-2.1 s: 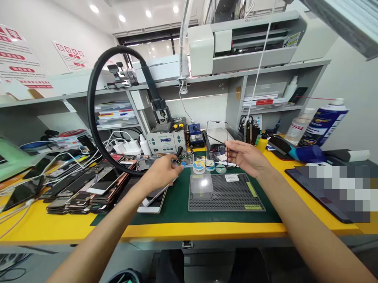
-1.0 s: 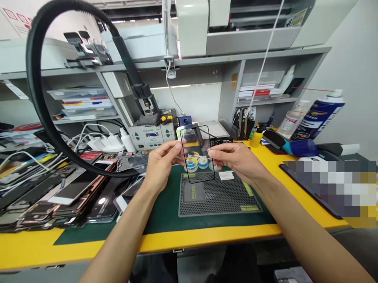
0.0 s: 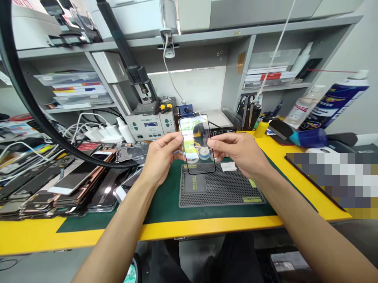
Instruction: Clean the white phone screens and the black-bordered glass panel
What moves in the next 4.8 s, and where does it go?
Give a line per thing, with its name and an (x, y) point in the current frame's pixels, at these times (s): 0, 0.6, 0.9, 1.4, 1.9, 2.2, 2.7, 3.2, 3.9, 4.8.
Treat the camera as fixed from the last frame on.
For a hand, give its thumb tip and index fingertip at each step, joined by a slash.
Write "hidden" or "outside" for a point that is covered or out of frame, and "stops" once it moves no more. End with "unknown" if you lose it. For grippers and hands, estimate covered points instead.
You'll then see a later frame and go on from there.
black-bordered glass panel: (198, 145) (198, 144) (198, 145) (195, 142) (197, 142) (226, 118) (229, 117) (201, 136) (194, 142) (194, 141)
clear plastic film: (193, 143) (193, 143) (193, 142) (192, 141) (193, 140) (170, 130) (167, 131) (177, 138) (188, 142) (189, 142)
left hand: (184, 137)/(188, 134) (184, 137)/(189, 134) (185, 138)/(188, 134) (183, 136)/(184, 132) (182, 136)/(185, 132) (171, 129)/(172, 126) (163, 124)/(167, 121) (169, 128)/(175, 125) (178, 132)/(183, 129) (181, 133)/(185, 132)
right hand: (206, 143)/(208, 143) (207, 142)/(207, 143) (207, 143)/(207, 143) (208, 146)/(203, 139) (210, 142)/(208, 140) (238, 119)/(239, 117) (238, 120)/(240, 117) (214, 137)/(215, 133) (205, 142)/(206, 140) (205, 142)/(205, 139)

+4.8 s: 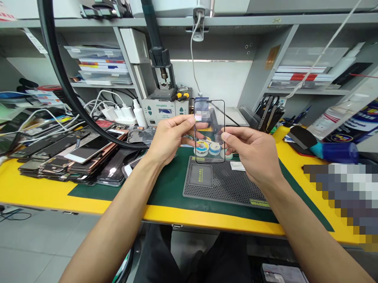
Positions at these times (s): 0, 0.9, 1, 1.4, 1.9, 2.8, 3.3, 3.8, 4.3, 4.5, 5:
clear plastic film: (206, 130) (207, 132) (208, 131) (208, 131) (207, 135) (214, 130) stops
left hand: (199, 120)/(202, 120) (200, 119)/(202, 119) (200, 119)/(202, 120) (200, 120)/(202, 121) (199, 124)/(201, 125) (203, 127)/(211, 125) (204, 128)/(208, 125) stops

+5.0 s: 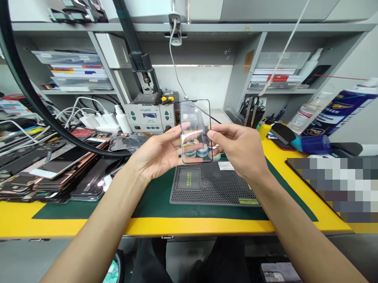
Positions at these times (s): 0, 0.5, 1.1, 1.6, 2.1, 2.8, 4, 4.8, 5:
left hand: (184, 130)/(189, 126) (184, 131)/(190, 126) (182, 130)/(189, 126) (183, 131)/(190, 126) (184, 129)/(190, 125) (186, 130)/(184, 128) (183, 132)/(180, 128) (177, 130)/(182, 134) (181, 132)/(184, 137)
right hand: (207, 132)/(208, 131) (207, 132)/(208, 132) (206, 134)/(207, 131) (208, 133)/(208, 132) (209, 132)/(209, 133) (205, 132)/(206, 134) (210, 130)/(201, 139) (208, 131)/(206, 136) (210, 130)/(207, 135)

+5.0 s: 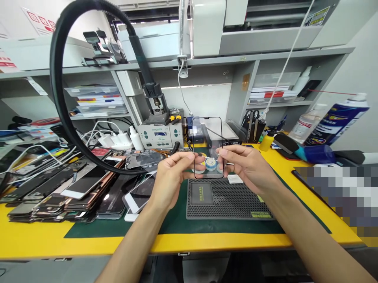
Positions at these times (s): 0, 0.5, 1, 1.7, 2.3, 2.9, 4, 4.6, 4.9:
black-bordered glass panel: (208, 148) (212, 142) (208, 145) (209, 147) (216, 140) (205, 155) stops
clear plastic film: (206, 149) (210, 144) (204, 147) (205, 147) (213, 141) (203, 155) stops
left hand: (196, 154)/(198, 158) (192, 151)/(191, 150) (177, 149)/(182, 146) (177, 148)/(181, 147) (199, 158)/(199, 158) (200, 159)/(203, 159) (198, 158)/(203, 160) (203, 159)/(206, 158) (204, 159)/(208, 158)
right hand: (221, 152)/(218, 155) (214, 157)/(210, 158) (215, 160)/(211, 158) (216, 168)/(213, 161) (224, 149)/(218, 143) (222, 151)/(211, 153) (221, 153)/(220, 151) (215, 157)/(219, 155) (215, 158)/(219, 155)

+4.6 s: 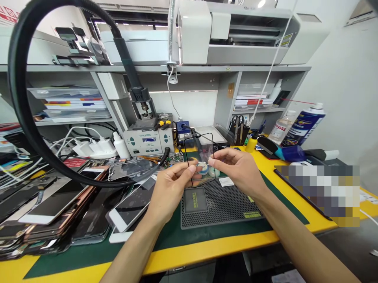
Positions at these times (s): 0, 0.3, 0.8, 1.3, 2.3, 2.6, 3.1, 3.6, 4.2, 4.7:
left hand: (197, 166)/(199, 164) (198, 166)/(201, 164) (198, 165)/(202, 164) (194, 162)/(198, 163) (190, 164)/(199, 161) stops

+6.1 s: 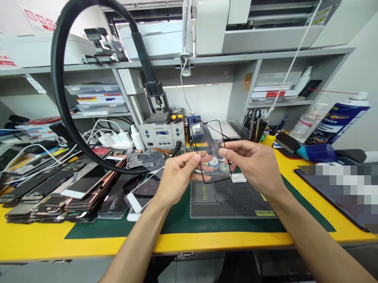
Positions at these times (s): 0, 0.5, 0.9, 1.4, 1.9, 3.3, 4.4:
left hand: (204, 155)/(209, 154) (198, 149)/(202, 141) (197, 150)/(202, 142) (198, 150)/(201, 141) (199, 151)/(203, 146) (202, 154)/(205, 154) (205, 157)/(203, 160)

